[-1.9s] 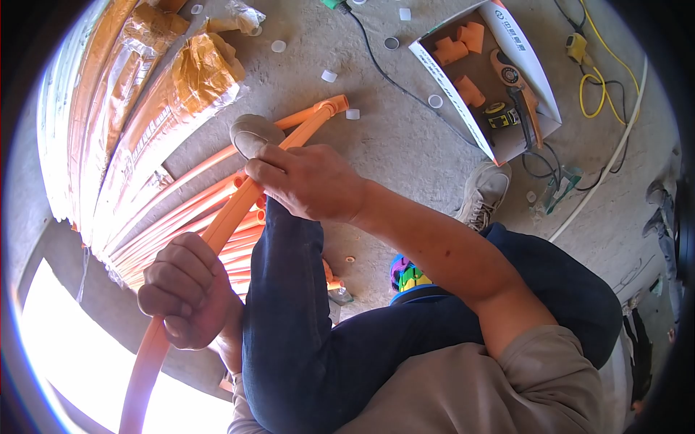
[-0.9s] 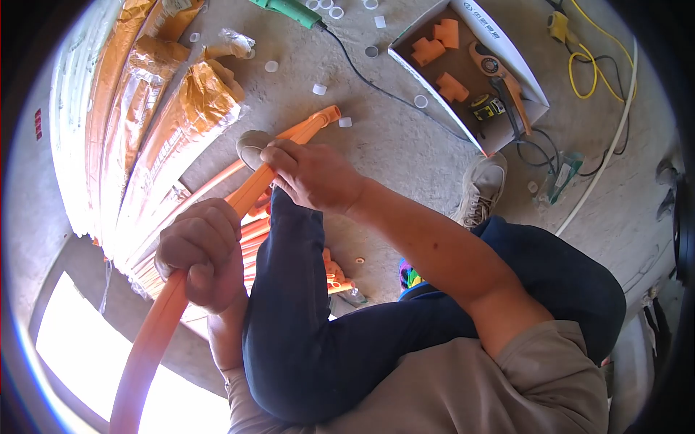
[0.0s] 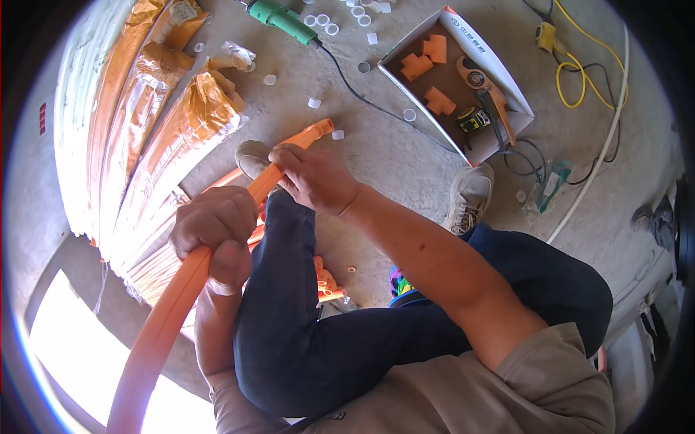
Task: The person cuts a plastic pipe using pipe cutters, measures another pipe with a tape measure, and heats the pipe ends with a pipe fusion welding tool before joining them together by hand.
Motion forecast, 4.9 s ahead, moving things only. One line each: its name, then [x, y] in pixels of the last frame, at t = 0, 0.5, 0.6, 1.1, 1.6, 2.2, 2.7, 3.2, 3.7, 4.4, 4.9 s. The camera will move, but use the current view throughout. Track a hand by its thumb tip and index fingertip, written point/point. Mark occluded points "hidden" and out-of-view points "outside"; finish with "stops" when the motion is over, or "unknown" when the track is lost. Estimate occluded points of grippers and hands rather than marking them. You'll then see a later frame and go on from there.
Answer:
long orange plastic pipe: [191, 273] [199, 266] [193, 265] [154, 264] [116, 258] [141, 257] [166, 279] [146, 252] [110, 281] [172, 231] [158, 220]
left hand: [233, 251]/[226, 246] [238, 250]/[228, 245] [235, 247]/[227, 244] [227, 219]/[220, 230] [211, 235]/[211, 213] [202, 211]/[207, 190] [186, 242]/[169, 202] [193, 200]/[193, 177] [255, 202]/[226, 167] [308, 137]/[307, 131] [305, 136]/[304, 134]
right hand: [279, 176]/[275, 156] [280, 175]/[275, 155] [279, 174]/[274, 154] [297, 156]/[282, 125] [157, 352]/[129, 313] [143, 336]/[132, 318] [143, 332]/[137, 311] [145, 337]/[141, 313] [157, 295]/[136, 271] [183, 235]/[164, 214] [167, 222]/[159, 206]

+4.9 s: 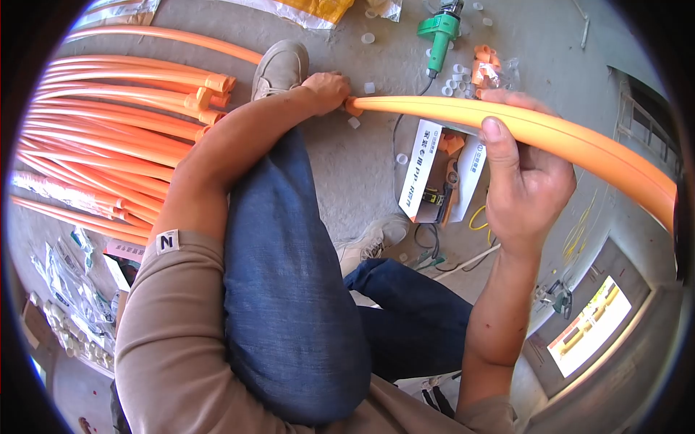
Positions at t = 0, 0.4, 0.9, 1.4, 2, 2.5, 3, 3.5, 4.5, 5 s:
long orange plastic pipe: [516, 125] [521, 131] [549, 131] [555, 170] [545, 191] [570, 174] [552, 124] [568, 122] stops
left hand: [338, 98]/[337, 96] [338, 96]/[337, 94] [335, 96]/[347, 74] [649, 296]/[668, 165] [593, 192]/[591, 166] [570, 195]/[567, 173] [544, 165]/[547, 121] [552, 170]/[551, 128] [550, 171]/[548, 123] [549, 174]/[549, 129]
right hand: [493, 117]/[501, 102] [482, 119]/[491, 105] [487, 123]/[498, 107] [484, 123]/[495, 112] [497, 310]/[514, 279] [509, 294]/[526, 267] [509, 303]/[526, 272] stops

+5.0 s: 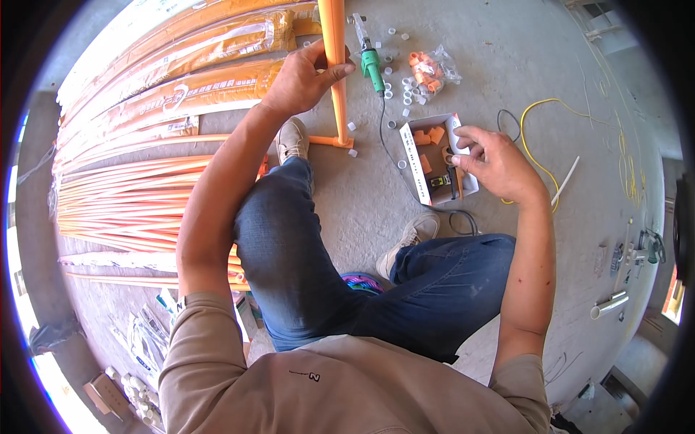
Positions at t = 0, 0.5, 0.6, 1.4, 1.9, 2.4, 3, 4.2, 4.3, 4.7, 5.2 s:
long orange plastic pipe: [335, 49] [332, 49] [334, 52] [318, 40] [307, 42] [316, 51] [310, 49] [279, 126] stops
left hand: [352, 67]/[344, 56] [350, 68]/[344, 57] [352, 74]/[348, 64] [349, 73]/[353, 65] [349, 84]/[352, 74] [348, 83]/[351, 77] [348, 85]/[348, 78] [345, 110]/[338, 93] stops
right hand: [457, 156]/[459, 133] [459, 153]/[460, 130] [460, 153]/[462, 131] [466, 152]/[466, 132] [468, 151]/[467, 131] [479, 159]/[483, 153] [462, 156]/[463, 140] [344, 143]/[349, 134] stops

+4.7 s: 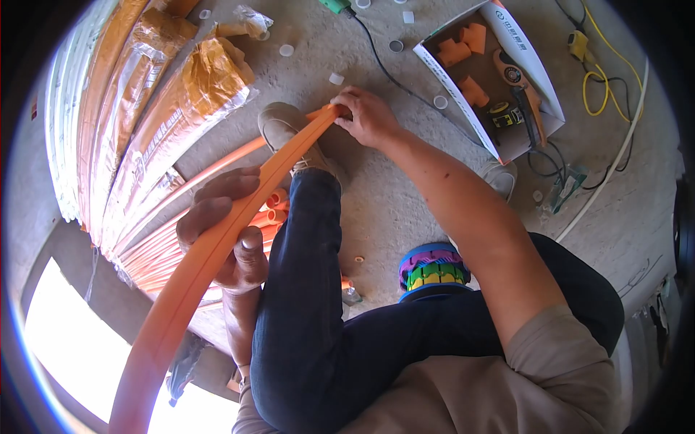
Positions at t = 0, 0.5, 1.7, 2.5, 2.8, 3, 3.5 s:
long orange plastic pipe: [213, 247] [213, 247] [142, 212] [152, 323] [152, 317] [152, 308] [149, 282]
left hand: [256, 234]/[219, 194] [257, 231]/[218, 192] [265, 195]/[235, 162] [289, 232]/[281, 217] [287, 240]/[280, 225] stops
right hand: [339, 114]/[336, 99] [341, 112]/[338, 98] [193, 355]/[141, 304] [173, 332]/[157, 313] [178, 327]/[162, 308] [173, 319]/[157, 297] [181, 298]/[160, 273]

